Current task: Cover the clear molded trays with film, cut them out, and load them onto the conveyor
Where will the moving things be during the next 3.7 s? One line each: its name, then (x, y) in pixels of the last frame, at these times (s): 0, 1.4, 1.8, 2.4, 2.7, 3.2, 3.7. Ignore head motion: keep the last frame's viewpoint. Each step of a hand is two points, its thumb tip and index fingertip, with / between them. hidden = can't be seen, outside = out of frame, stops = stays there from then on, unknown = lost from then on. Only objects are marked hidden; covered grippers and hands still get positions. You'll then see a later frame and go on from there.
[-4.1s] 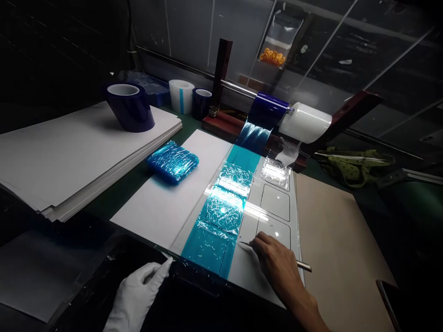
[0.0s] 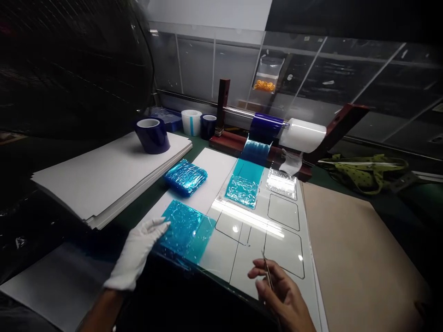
craft knife: (269, 279) (340, 239) (341, 238) (349, 253) stops
blue film-covered tray: (186, 231) (165, 214) stops
clear film strip: (284, 177) hidden (283, 179) (284, 177) (284, 178) (287, 211) (283, 243)
right hand: (256, 278)/(252, 264) (339, 234)/(337, 235) (336, 216)/(330, 217) (305, 190)/(297, 198) (306, 195)/(301, 204) (318, 258)/(310, 276) outside

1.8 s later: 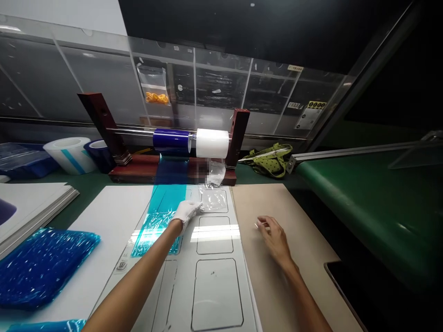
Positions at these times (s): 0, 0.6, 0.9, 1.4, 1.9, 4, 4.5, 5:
craft knife: (269, 239) (277, 253) stops
clear film strip: (214, 192) (213, 191) (212, 193) (212, 242) (215, 291) (212, 229) stops
left hand: (203, 200)/(202, 201) (196, 201)/(197, 207) (197, 207)/(195, 216) (185, 302)/(180, 317) outside unknown
right hand: (258, 220)/(256, 220) (229, 202)/(225, 213) (228, 210)/(228, 221) (241, 307)/outside outside outside unknown

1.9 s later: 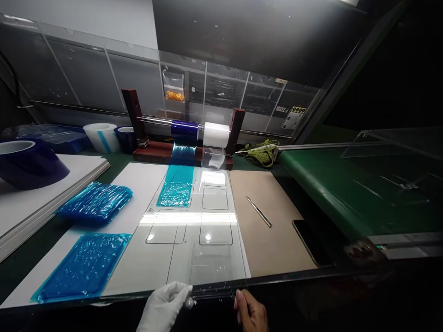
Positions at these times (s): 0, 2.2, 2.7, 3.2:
clear film strip: (215, 226) (213, 190) stops
right hand: (238, 291)/(235, 314) (340, 126)/(324, 134) unknown

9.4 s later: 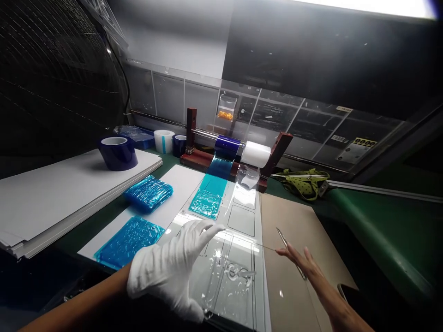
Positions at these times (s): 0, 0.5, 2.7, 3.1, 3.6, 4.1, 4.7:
craft knife: (291, 254) (291, 254) (300, 316) (309, 325) (313, 328) outside outside
clear molded tray: (208, 267) hidden (263, 306) (273, 308) (280, 300) (253, 292) (278, 300)
clear molded tray: (271, 286) (291, 224) (276, 211) stops
clear S-shaped plastic sprue: (239, 271) (274, 206) hidden hidden hidden hidden hidden
right hand: (287, 309)/(287, 243) (288, 239)/(307, 214) outside/(278, 285) outside/(289, 322) outside (331, 314)/(330, 310) (333, 327)/outside

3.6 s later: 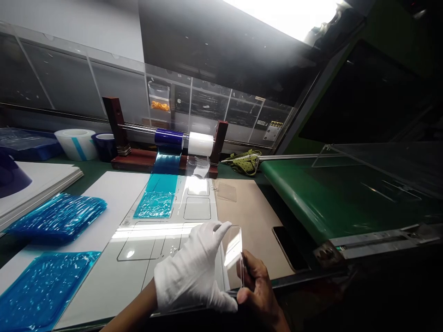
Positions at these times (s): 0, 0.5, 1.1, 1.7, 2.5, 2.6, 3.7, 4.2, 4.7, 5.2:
craft knife: (245, 267) (269, 261) (257, 266) (253, 248) (247, 241) stops
clear molded tray: (228, 261) (205, 266) (225, 262) (191, 276) (187, 281) (187, 280) (194, 234) (194, 233) (197, 234) (197, 234)
clear molded tray: (226, 191) (226, 191) (226, 191) (226, 191) (226, 191) (226, 191) (226, 191) (226, 191) (223, 188) (215, 200)
clear S-shaped plastic sprue: hidden hidden hidden hidden hidden hidden (209, 187) (209, 187) (212, 186) (212, 199)
left hand: (240, 315)/(234, 223) (227, 279)/(218, 211) (236, 290)/(223, 216) (180, 275)/(211, 246) (152, 248)/(204, 256) (152, 249)/(202, 257) (102, 257)/(131, 247) (139, 253)/(138, 246) unknown
right hand: (244, 306)/(243, 278) (256, 251)/(257, 249) (252, 259)/(253, 271) (248, 245)/(244, 236) (199, 313)/(203, 237) (200, 312)/(204, 237) (202, 243)/(203, 202) (201, 244)/(198, 203) (214, 181)/(217, 181) (221, 188)/(219, 196)

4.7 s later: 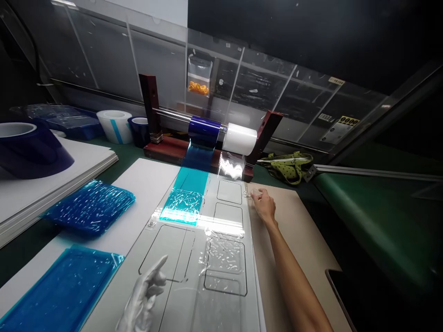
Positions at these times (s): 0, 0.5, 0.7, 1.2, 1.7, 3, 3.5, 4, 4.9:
craft knife: (315, 311) (315, 311) (315, 311) (315, 311) (315, 311) (315, 311) (315, 311) (344, 325) outside
clear molded tray: (260, 197) (261, 224) (231, 293) (211, 321) (211, 327) hidden hidden (190, 329) outside
clear S-shaped plastic sprue: (249, 195) (272, 240) outside outside outside hidden hidden hidden hidden
right hand: (253, 190)/(255, 189) (286, 223)/(277, 229) (310, 319)/(288, 329) (278, 331)/outside outside unknown

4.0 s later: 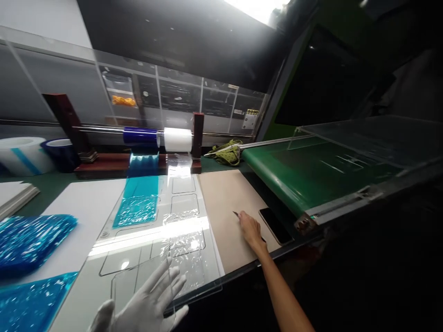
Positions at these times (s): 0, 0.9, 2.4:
craft knife: (249, 227) (179, 302) (244, 230)
clear molded tray: (152, 281) (161, 329) (181, 277)
left hand: (158, 307)/(168, 259) outside/(174, 261) (177, 314)/(165, 246)
right hand: (235, 216)/(237, 216) outside/(192, 324) (241, 229)/(243, 227)

